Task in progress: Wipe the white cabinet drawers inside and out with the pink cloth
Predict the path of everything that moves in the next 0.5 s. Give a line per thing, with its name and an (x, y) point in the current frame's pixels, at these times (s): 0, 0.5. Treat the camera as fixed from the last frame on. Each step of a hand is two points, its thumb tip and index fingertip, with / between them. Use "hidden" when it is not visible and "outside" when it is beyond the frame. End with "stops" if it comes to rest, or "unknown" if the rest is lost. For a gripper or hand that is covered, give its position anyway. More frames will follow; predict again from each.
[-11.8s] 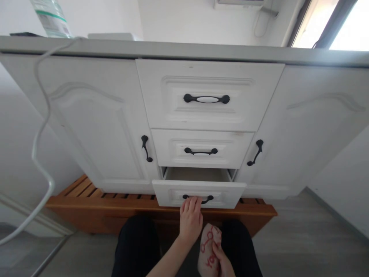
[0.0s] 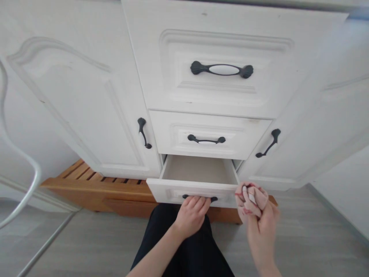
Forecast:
pink cloth: (250, 200) (243, 167)
white drawer with black handle: (197, 193) (199, 170)
left hand: (205, 211)/(211, 200) (201, 183)/(207, 172)
right hand: (246, 202)/(250, 187) (242, 173)/(250, 163)

